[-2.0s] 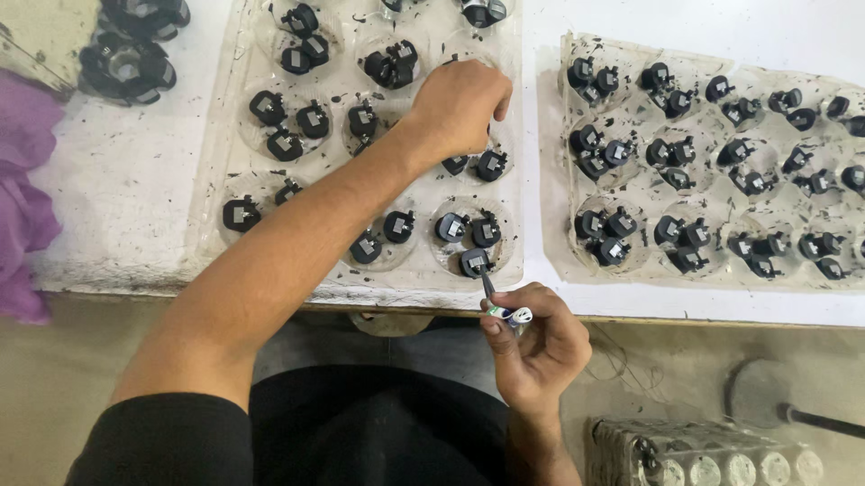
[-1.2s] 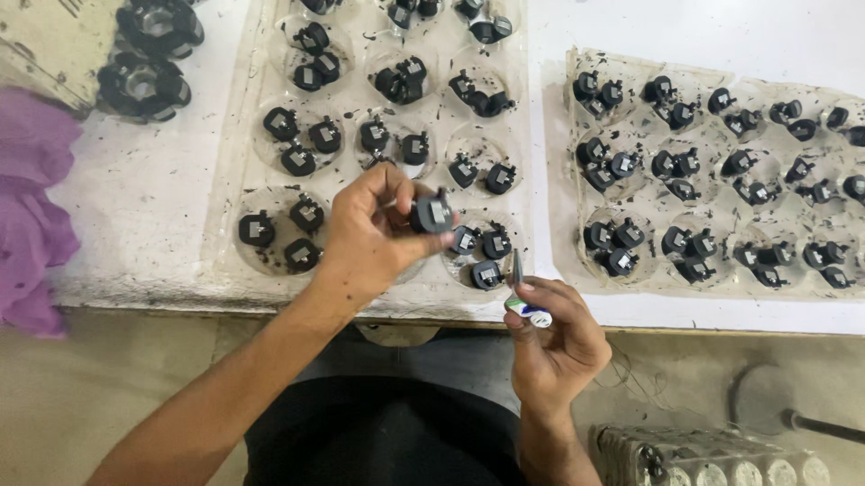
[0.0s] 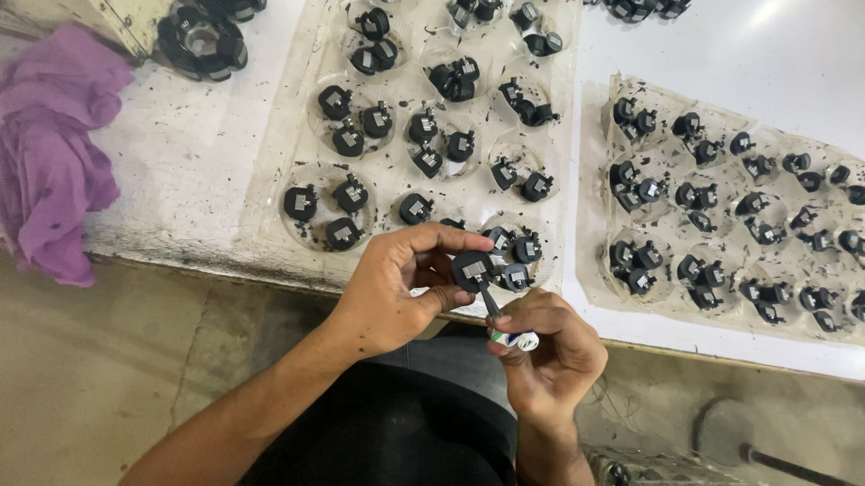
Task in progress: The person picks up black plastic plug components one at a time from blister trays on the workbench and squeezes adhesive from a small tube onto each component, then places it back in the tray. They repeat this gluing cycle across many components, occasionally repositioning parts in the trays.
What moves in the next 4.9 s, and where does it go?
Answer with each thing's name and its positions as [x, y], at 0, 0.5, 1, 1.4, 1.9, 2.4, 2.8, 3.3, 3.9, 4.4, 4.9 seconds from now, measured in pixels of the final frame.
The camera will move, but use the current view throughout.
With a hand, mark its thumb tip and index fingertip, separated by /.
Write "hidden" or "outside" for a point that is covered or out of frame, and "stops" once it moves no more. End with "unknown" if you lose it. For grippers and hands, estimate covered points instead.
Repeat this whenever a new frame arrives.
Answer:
small adhesive tube with nozzle: [508, 336] [502, 338] [537, 336] [522, 331] [519, 341] [601, 320] [585, 323] [601, 317] [566, 312] [555, 314] [542, 301]
black plastic plug component: [472, 269] [466, 266] [479, 288] [477, 297] [474, 299] [492, 132] [533, 121] [522, 149] stops
black plastic plug component: [373, 23] [373, 23] [373, 23] [373, 23] [373, 23] [373, 23] [373, 23] [373, 23] hidden hidden [426, 95]
left hand: [462, 300]/[486, 251] [467, 297]/[482, 248] [470, 298]/[488, 272] [469, 302]/[489, 281] [459, 295]/[487, 291] [487, 161]/[486, 114] [502, 125]/[514, 108] [499, 130]/[500, 132] [385, 13]/[374, 8] [359, 48]/[353, 13] [434, 122]/[410, 81]
right hand: [490, 329]/[506, 326] [488, 331]/[502, 331] [531, 326]/[536, 315] [508, 323]/[521, 319] [503, 337]/[518, 329] [601, 322]/[606, 314] [583, 326]/[594, 315] [603, 320]/[610, 308] [566, 318]/[580, 301] [552, 321]/[562, 306] [535, 309]/[544, 291]

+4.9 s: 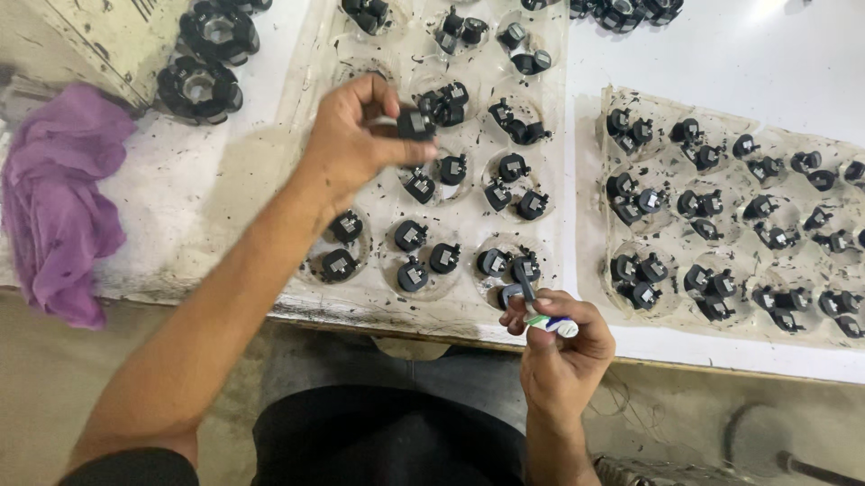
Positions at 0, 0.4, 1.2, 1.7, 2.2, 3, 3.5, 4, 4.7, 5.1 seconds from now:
small adhesive tube with nozzle: [543, 320] [519, 329] [509, 353] [508, 360] [522, 352] [522, 363] [548, 342] [540, 333] stops
black plastic plug component: [415, 124] [455, 266] [455, 294] [452, 292] [462, 315] [457, 323] [372, 117] [356, 50] [354, 55] [352, 58]
left hand: [427, 147]/[401, 110] [458, 287]/[469, 238] [457, 320]/[478, 265] [465, 320]/[476, 265] [466, 326]/[486, 292] [450, 316]/[486, 307] [395, 132]/[380, 92] [349, 66]/[362, 34] [361, 97]/[341, 66] [365, 78]/[344, 27]
right hand: [537, 329]/[546, 309] [516, 333]/[518, 312] [496, 347]/[503, 341] [501, 352]/[503, 347] [511, 343]/[516, 335] [508, 353]/[512, 344] [546, 345]/[544, 331] [535, 339]/[539, 320] [531, 334]/[534, 317] [525, 330]/[534, 316]

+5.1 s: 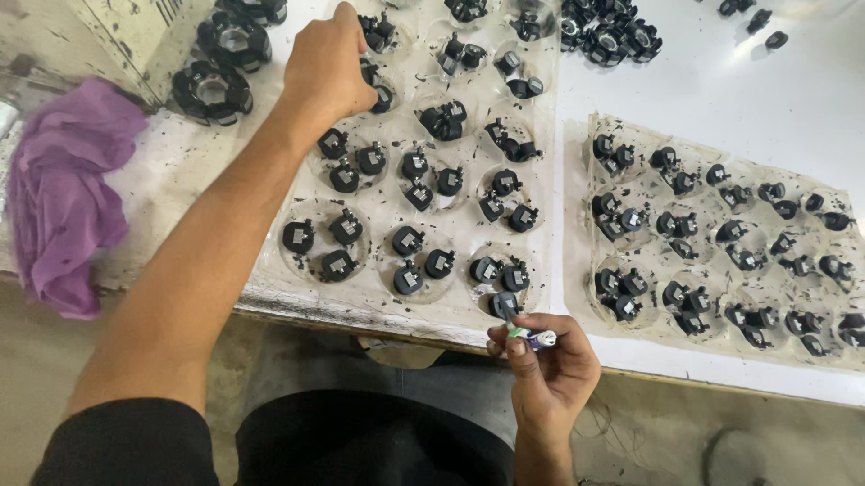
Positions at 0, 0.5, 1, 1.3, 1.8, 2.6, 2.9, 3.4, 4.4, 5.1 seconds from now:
small adhesive tube with nozzle: [526, 336] [549, 324] [516, 352] [514, 349] [514, 367] [538, 353] [524, 353] [517, 357] [519, 346] [517, 340]
black plastic plug component: hidden [422, 209] [466, 284] [472, 290] [473, 299] [472, 308] [470, 318] [464, 322] [354, 83] hidden
left hand: [368, 94]/[351, 46] [444, 233]/[441, 195] [457, 301]/[486, 256] [454, 310]/[489, 263] [462, 328]/[490, 276] [463, 321]/[483, 287] [456, 320]/[482, 301] [451, 319]/[483, 312] [361, 103]/[342, 77] [362, 110]/[364, 83]
right hand: [514, 337]/[523, 324] [531, 324]/[548, 312] [496, 348]/[512, 343] [495, 346]/[510, 340] [493, 361]/[513, 359] [535, 357]/[529, 332] [514, 344]/[515, 341] [503, 349]/[504, 346] [506, 344]/[508, 332] [502, 338]/[505, 327]

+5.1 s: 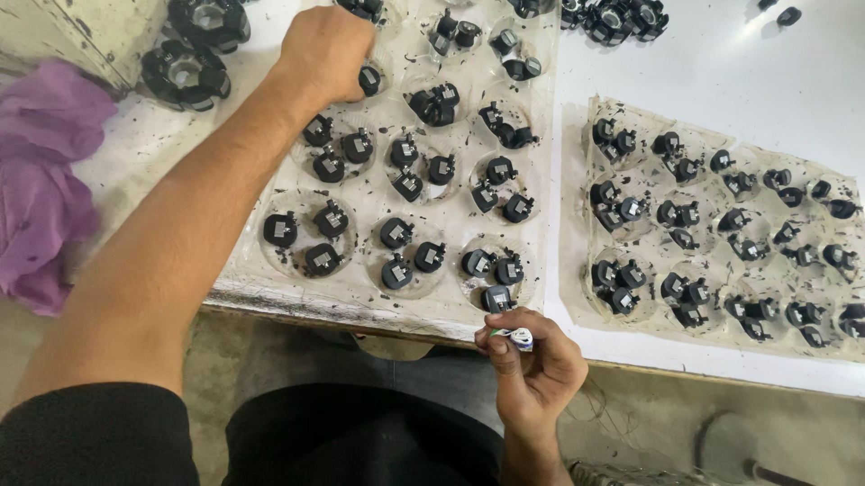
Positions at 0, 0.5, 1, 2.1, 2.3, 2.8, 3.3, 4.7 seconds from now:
small adhesive tube with nozzle: [510, 335] [522, 323] [501, 325] [500, 343] [501, 344] [498, 346] [519, 350] [512, 326]
black plastic plug component: [368, 80] [410, 50] [414, 217] [441, 289] [443, 286] [440, 285] [443, 310] [428, 256]
left hand: [351, 92]/[353, 63] [396, 69]/[403, 45] [419, 239]/[423, 188] [438, 309]/[467, 263] [441, 308]/[469, 261] [446, 314]/[467, 263] [439, 312]/[468, 287] [430, 265]/[439, 234]
right hand: [494, 332]/[498, 321] [512, 327]/[513, 307] [494, 327]/[494, 312] [493, 341]/[488, 333] [494, 339]/[488, 332] [487, 344]/[483, 334] [504, 346]/[504, 333] [502, 329]/[500, 313]

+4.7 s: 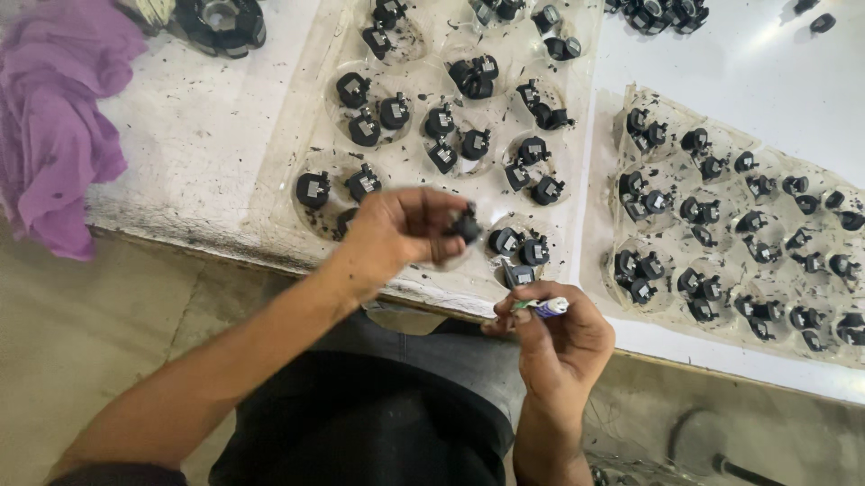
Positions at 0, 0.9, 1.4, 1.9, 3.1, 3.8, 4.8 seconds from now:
small adhesive tube with nozzle: [534, 306] [538, 301] [535, 309] [556, 307] [525, 326] [524, 337] [548, 331]
black plastic plug component: [465, 228] [410, 44] stops
black plastic plug component: outside outside outside outside [491, 257] [488, 263] [484, 278]
left hand: [453, 240]/[464, 210] [386, 67]/[402, 41] unknown
right hand: [523, 309]/[523, 293] [519, 300]/[540, 292] [515, 305]/[535, 302] [538, 307]/[555, 303] [505, 323]/[527, 318] [498, 334]/[527, 329] [535, 324]/[533, 318]

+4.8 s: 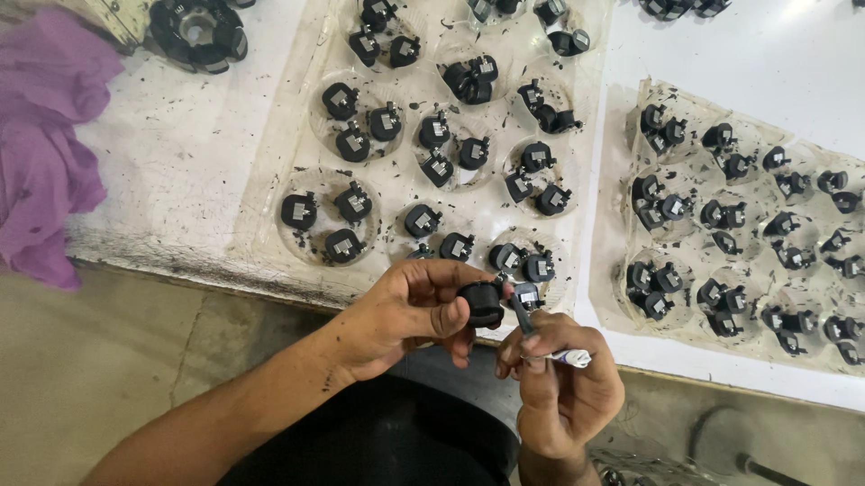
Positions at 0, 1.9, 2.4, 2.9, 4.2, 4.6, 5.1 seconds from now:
small adhesive tube with nozzle: [551, 354] [527, 326] [520, 325] [515, 329] hidden hidden hidden
black plastic plug component: [480, 304] hidden outside stops
left hand: [462, 304]/[492, 290] outside outside [418, 27]/[420, 3] [168, 232]/[164, 237] [82, 277]/[32, 278] outside
right hand: [538, 345]/[536, 340] [516, 331]/[518, 305] [509, 326]/[522, 303] [504, 331]/[531, 325] [382, 367]/[375, 353] [374, 367]/[366, 355] [365, 371]/[360, 360]

